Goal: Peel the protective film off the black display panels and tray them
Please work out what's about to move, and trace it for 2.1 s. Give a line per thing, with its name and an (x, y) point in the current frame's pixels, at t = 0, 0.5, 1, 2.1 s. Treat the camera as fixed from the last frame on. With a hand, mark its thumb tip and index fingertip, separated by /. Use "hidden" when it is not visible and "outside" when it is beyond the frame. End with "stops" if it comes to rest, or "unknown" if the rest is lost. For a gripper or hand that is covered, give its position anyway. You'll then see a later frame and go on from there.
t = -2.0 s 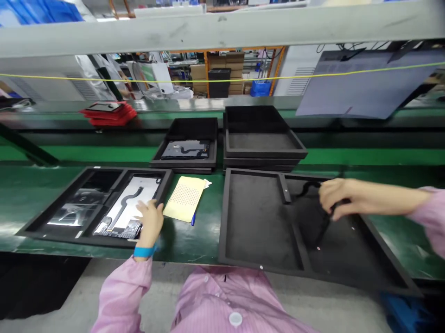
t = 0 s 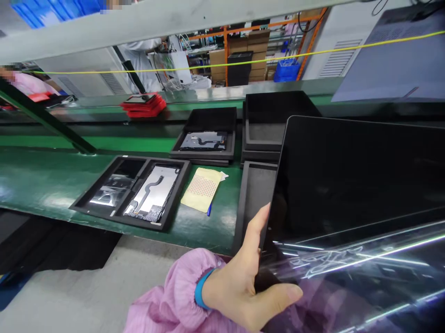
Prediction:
black display panel: (369, 236) (335, 233) (283, 237) (270, 199)
clear protective film: (362, 287) (337, 270) hidden (272, 145)
left hand: (302, 298)/(275, 202) (261, 279)/(241, 204) (239, 247)/(221, 197) (216, 176)/(221, 166)

